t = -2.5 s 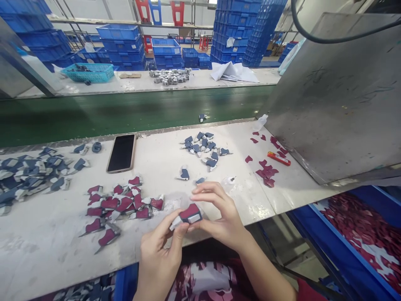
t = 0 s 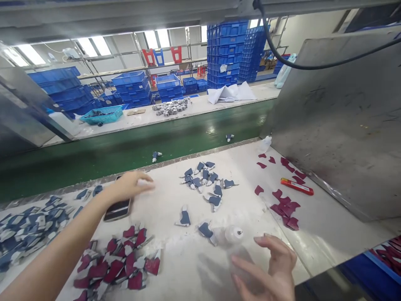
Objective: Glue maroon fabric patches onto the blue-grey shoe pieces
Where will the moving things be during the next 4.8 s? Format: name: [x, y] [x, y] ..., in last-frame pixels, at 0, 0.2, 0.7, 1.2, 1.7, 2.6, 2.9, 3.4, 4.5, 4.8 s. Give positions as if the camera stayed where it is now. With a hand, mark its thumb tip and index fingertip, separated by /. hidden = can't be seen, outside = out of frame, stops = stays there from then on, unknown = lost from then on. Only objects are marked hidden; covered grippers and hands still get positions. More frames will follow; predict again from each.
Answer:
blue-grey shoe piece: [156, 156] [153, 154] [172, 185] [190, 275] [187, 273] [190, 270] [190, 269] [189, 268] [192, 263] [193, 263]
clear plastic glue bottle: [231, 236] [231, 236] [239, 249] [255, 281] [227, 271] [229, 266] [232, 269] [226, 274] [229, 272] [240, 262]
left hand: [155, 186]/[152, 183] [156, 156]/[147, 152] [166, 183]/[166, 172] [197, 268]/[193, 255] [192, 268]/[191, 260] [193, 267]/[191, 259] stops
right hand: [240, 266]/[232, 263] [226, 257]/[219, 245] [236, 258]/[230, 253] [233, 276]/[230, 251] [212, 265]/[212, 257] [216, 260]/[215, 253] [220, 260]/[218, 258] [213, 265]/[212, 259] [218, 260]/[216, 263] [234, 252]/[230, 250]

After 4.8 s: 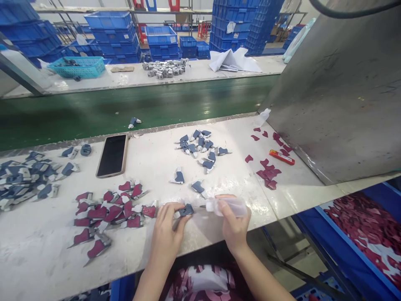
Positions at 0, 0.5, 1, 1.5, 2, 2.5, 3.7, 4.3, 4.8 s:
blue-grey shoe piece: [185, 211] [186, 209] [186, 209] [187, 209] [187, 206] [192, 216] [194, 221] [193, 222] [191, 216]
blue-grey shoe piece: [134, 122] [128, 120] [142, 119] [175, 162] stops
clear plastic glue bottle: [228, 206] [226, 179] stops
maroon fabric patch: hidden hidden hidden [267, 163] [229, 208] [194, 217] [199, 225] [198, 226] [195, 220]
left hand: [187, 215]/[185, 211] [133, 129]/[128, 125] [146, 124]/[144, 122] [180, 203]/[173, 190] [185, 216]/[181, 206] [192, 229]/[186, 217] [198, 232]/[190, 221] [195, 235]/[189, 225] [191, 229]/[188, 220]
right hand: [222, 201]/[219, 201] [224, 182]/[233, 175] [259, 174]/[262, 170] [266, 167]/[262, 163] [235, 214]/[237, 215] [200, 223]/[199, 220] [203, 222]/[195, 214] [200, 226]/[195, 217] [194, 220]/[191, 210]

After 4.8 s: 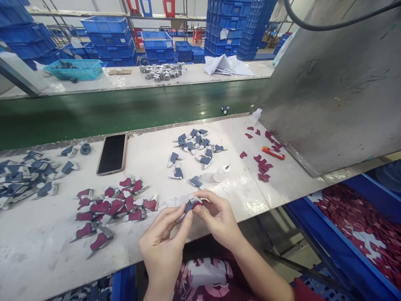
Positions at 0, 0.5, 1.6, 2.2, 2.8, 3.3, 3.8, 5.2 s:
blue-grey shoe piece: [190, 206] [188, 207] [191, 219] [175, 222] [155, 187] stops
blue-grey shoe piece: [225, 110] [225, 110] [225, 110] [225, 110] [225, 110] [168, 116] [179, 142] [179, 142]
blue-grey shoe piece: hidden hidden hidden [249, 102] [249, 102] [249, 102] [249, 102] [217, 100]
clear plastic glue bottle: [221, 173] [221, 173] [221, 173] [221, 173] [221, 173] [218, 176] [221, 177] [234, 178]
maroon fabric patch: [194, 210] [190, 206] [195, 218] [176, 220] [155, 186] stops
left hand: [190, 215]/[187, 207] [179, 215]/[182, 207] [188, 219]/[191, 216] [178, 225]/[177, 219] [145, 165]/[144, 165] [174, 120]/[168, 116] [174, 139]/[176, 132] [217, 111]/[213, 107]
right hand: [193, 207]/[190, 198] [186, 219]/[190, 198] [195, 222]/[200, 225] [179, 225]/[175, 222] [222, 192]/[219, 188] [213, 195]/[210, 178] [215, 195]/[212, 178] [226, 186]/[228, 176]

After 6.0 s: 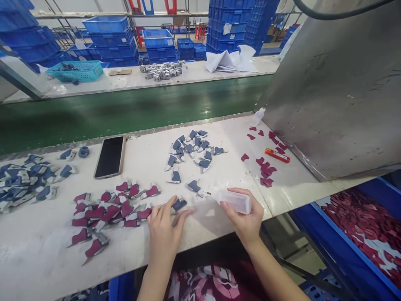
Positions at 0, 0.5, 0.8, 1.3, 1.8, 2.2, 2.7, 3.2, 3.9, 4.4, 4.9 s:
clear plastic glue bottle: [234, 201] [215, 206] [213, 205] [213, 203] [215, 202] [219, 205] [213, 205] [209, 205] [221, 204] [224, 180] [220, 185]
left hand: [186, 209]/[178, 201] [188, 209]/[186, 200] [188, 209]/[187, 202] [188, 209]/[187, 202] [189, 209]/[186, 202] [189, 209]/[186, 202] [190, 211]/[187, 202] [190, 210]/[187, 202] [191, 210]/[187, 203] [187, 208]/[182, 201] [176, 205]/[171, 195]
right hand: [223, 201]/[227, 193] [210, 204]/[209, 197] [208, 202]/[207, 199] [208, 200]/[207, 197] [211, 199]/[209, 196] [216, 202]/[214, 200] [210, 203]/[209, 201] [205, 202]/[204, 201] [218, 201]/[215, 202] [220, 185]/[234, 178] [265, 177]/[272, 178]

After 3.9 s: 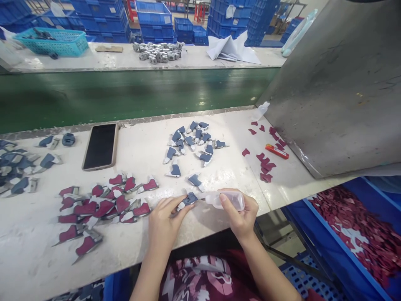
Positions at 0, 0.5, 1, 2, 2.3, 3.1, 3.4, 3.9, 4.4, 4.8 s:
blue-grey shoe piece: [189, 200] [183, 198] [174, 196] [188, 207] [187, 207] [186, 208] [187, 214] [187, 217] [186, 215] [188, 214]
clear plastic glue bottle: [226, 200] [229, 175] [225, 180] stops
maroon fabric patch: hidden hidden [273, 176] [193, 210] [190, 209] [189, 209] [191, 219] [192, 221] [193, 215] [190, 214]
left hand: [192, 205]/[187, 197] [187, 203]/[182, 196] [176, 200]/[169, 190] [184, 217]/[179, 201] [186, 218]/[180, 202] [185, 214]/[179, 203] [188, 222]/[183, 210] [188, 228]/[182, 214] [187, 226]/[180, 212] [190, 228]/[186, 213]
right hand: [221, 196]/[218, 197] [223, 180]/[237, 173] [266, 173]/[272, 174] [197, 214]/[194, 201] [192, 213]/[194, 207] [195, 210]/[192, 195] [194, 218]/[188, 208] [197, 222]/[190, 206] [191, 222]/[186, 206] [191, 217]/[188, 207]

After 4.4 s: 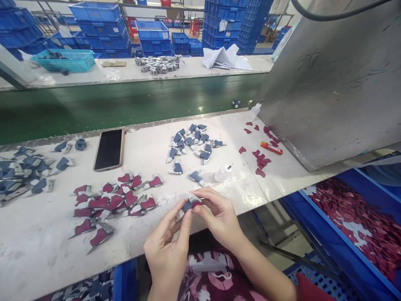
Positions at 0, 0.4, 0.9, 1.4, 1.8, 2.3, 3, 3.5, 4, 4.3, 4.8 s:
blue-grey shoe piece: [189, 205] [191, 204] [190, 216] [182, 205] [184, 200] [176, 204] hidden hidden [146, 169] stops
blue-grey shoe piece: [236, 104] [236, 104] [236, 104] [236, 104] [236, 104] [236, 104] [236, 104] [187, 96] [196, 172] [192, 191] [190, 192]
clear plastic glue bottle: [222, 174] [222, 174] [222, 174] [222, 174] [222, 174] [222, 174] [222, 174] [231, 177] [249, 187] [232, 193] [216, 193]
maroon fabric patch: [195, 205] [193, 204] [190, 213] [185, 205] [185, 202] [179, 206] hidden hidden [146, 168] stops
left hand: [190, 212]/[183, 201] [193, 215]/[188, 202] [190, 216]/[189, 210] [184, 210]/[179, 199] [187, 205]/[181, 195] [173, 205]/[169, 197] [147, 147]/[147, 150] [185, 106]/[180, 103] [179, 186]/[179, 183] [187, 199]/[187, 195] [187, 200]/[187, 195]
right hand: [193, 207]/[189, 194] [193, 203]/[190, 197] [199, 212]/[191, 215] [192, 209]/[191, 187] [193, 198]/[185, 195] [185, 203]/[175, 195] [222, 186]/[216, 181] [224, 182]/[227, 168] [232, 184]/[234, 174] [218, 192]/[219, 186] [206, 191]/[206, 188]

